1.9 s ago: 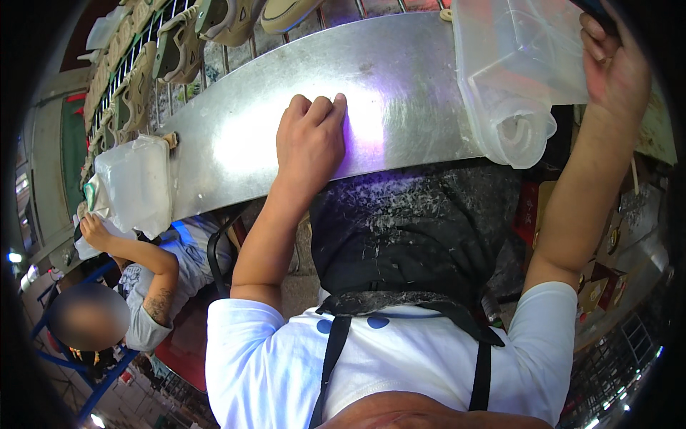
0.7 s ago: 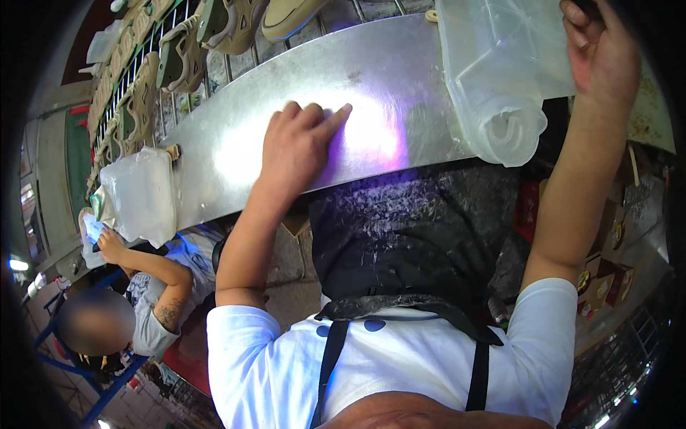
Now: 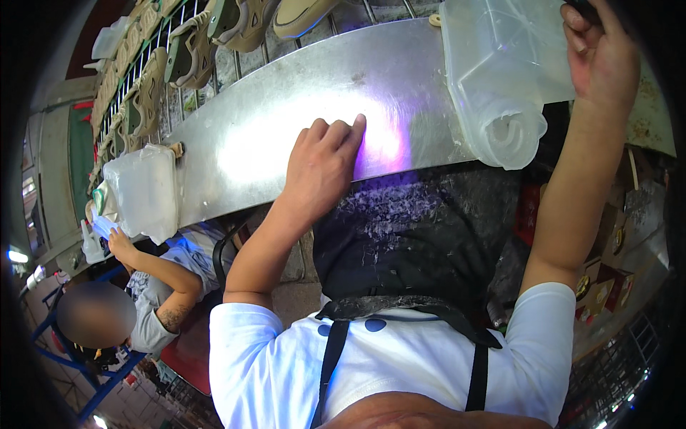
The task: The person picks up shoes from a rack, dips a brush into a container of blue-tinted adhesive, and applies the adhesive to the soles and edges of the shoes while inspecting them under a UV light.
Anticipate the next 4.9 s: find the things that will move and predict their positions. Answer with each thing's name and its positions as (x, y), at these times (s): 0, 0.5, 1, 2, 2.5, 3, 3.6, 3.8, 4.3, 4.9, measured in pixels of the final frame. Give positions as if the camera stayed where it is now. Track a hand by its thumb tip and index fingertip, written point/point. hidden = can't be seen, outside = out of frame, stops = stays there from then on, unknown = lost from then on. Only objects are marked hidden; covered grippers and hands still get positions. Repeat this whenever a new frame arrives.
dark green adhesive brush: (584, 10) outside outside outside (572, 147) (542, 150) (519, 128) (512, 121) (532, 138) (514, 140)
tan sneaker without outsole: (191, 53) (191, 53) (191, 17) (262, 63) (349, 143) (369, 98) (333, 89) (348, 96) (295, 79) (274, 108)
left hand: (338, 145)/(359, 116) (348, 128)/(344, 94) (209, 31)/(201, 43) (225, 118)/(200, 75) (350, 206)/(432, 140) (326, 148)/outside (333, 130)/(302, 40) (346, 127)/(308, 37) (319, 136)/(287, 82) (314, 149)/(290, 86)

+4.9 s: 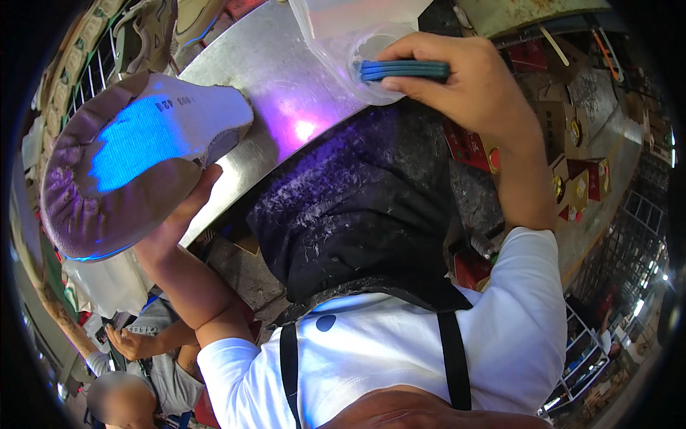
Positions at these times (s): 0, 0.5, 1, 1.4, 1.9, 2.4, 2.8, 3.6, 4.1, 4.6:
dark green adhesive brush: (403, 70) (421, 70) (425, 69) (334, 167) (326, 267) (319, 257) (304, 171) (298, 126) (295, 131) (327, 207)
tan sneaker without outsole: (139, 159) (131, 179) (186, 202) (235, 210) (238, 211) (233, 207) (233, 207) (236, 198) (231, 202) (230, 203)
left hand: (211, 168)/(163, 122) (203, 164)/(153, 128) (118, 199)/(141, 133) (249, 250)/(218, 244) (262, 232)/(222, 252) (248, 258)/(214, 234) (269, 233)/(221, 262) (257, 249)/(247, 257) (249, 254)/(234, 253) (246, 253)/(237, 246)
right hand: (391, 78)/(392, 56) (409, 61)/(414, 55) (448, 57)/(438, 61) (372, 146)/(336, 143) (345, 262)/(313, 237) (327, 256)/(306, 229) (307, 183)/(303, 163) (293, 142)/(283, 117) (302, 141)/(284, 119) (333, 219)/(322, 201)

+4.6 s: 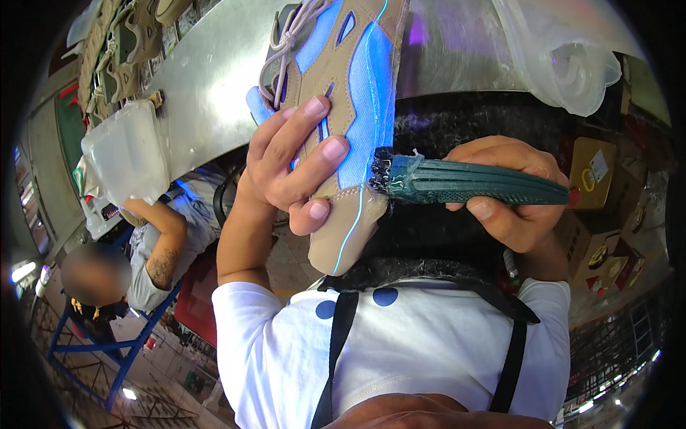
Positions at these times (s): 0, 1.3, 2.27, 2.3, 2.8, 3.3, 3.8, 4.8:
dark green adhesive brush: (469, 182) (487, 307) outside outside hidden hidden hidden (500, 8)
tan sneaker without outsole: (338, 118) (372, 159) (403, 88) (409, 79) outside outside outside (278, 5)
left hand: (330, 189)/(331, 181) (358, 132)/(357, 146) (380, 80)/outside (384, 79)/outside unknown
right hand: (467, 198)/(469, 173) (491, 327)/(500, 274) (510, 427)/(568, 416) (526, 428)/(585, 418) unknown

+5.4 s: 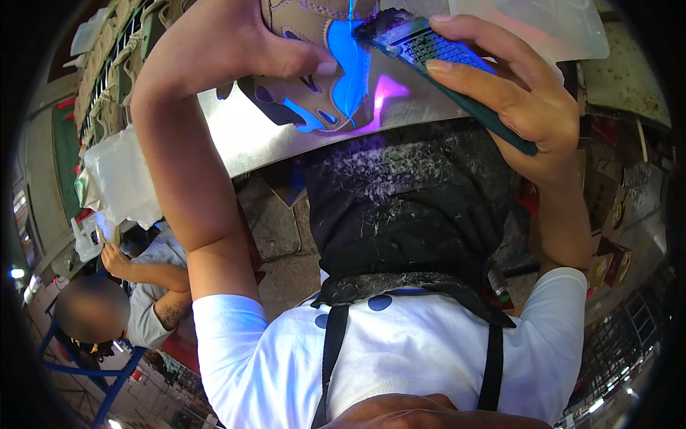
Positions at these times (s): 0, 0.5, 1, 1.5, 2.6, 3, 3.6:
dark green adhesive brush: (448, 73) (435, 106) (466, 57) (548, 109) (470, 132) (500, 134) (455, 205)
tan sneaker without outsole: (313, 62) (312, 65) (311, 54) (227, 92) (350, 143) (333, 148) (312, 147)
left hand: (355, 86)/outside (328, 73)/outside (329, 80)/outside (308, 140)/(223, 59) (288, 152)/(303, 38) (279, 169)/(292, 42) (266, 143)/(267, 42)
right hand: (461, 91)/(437, 61) (444, 113)/(427, 88) (482, 78)/(456, 34) (551, 108)/(552, 95) (508, 192)/(483, 132) (520, 185)/(512, 110) (468, 235)/(455, 186)

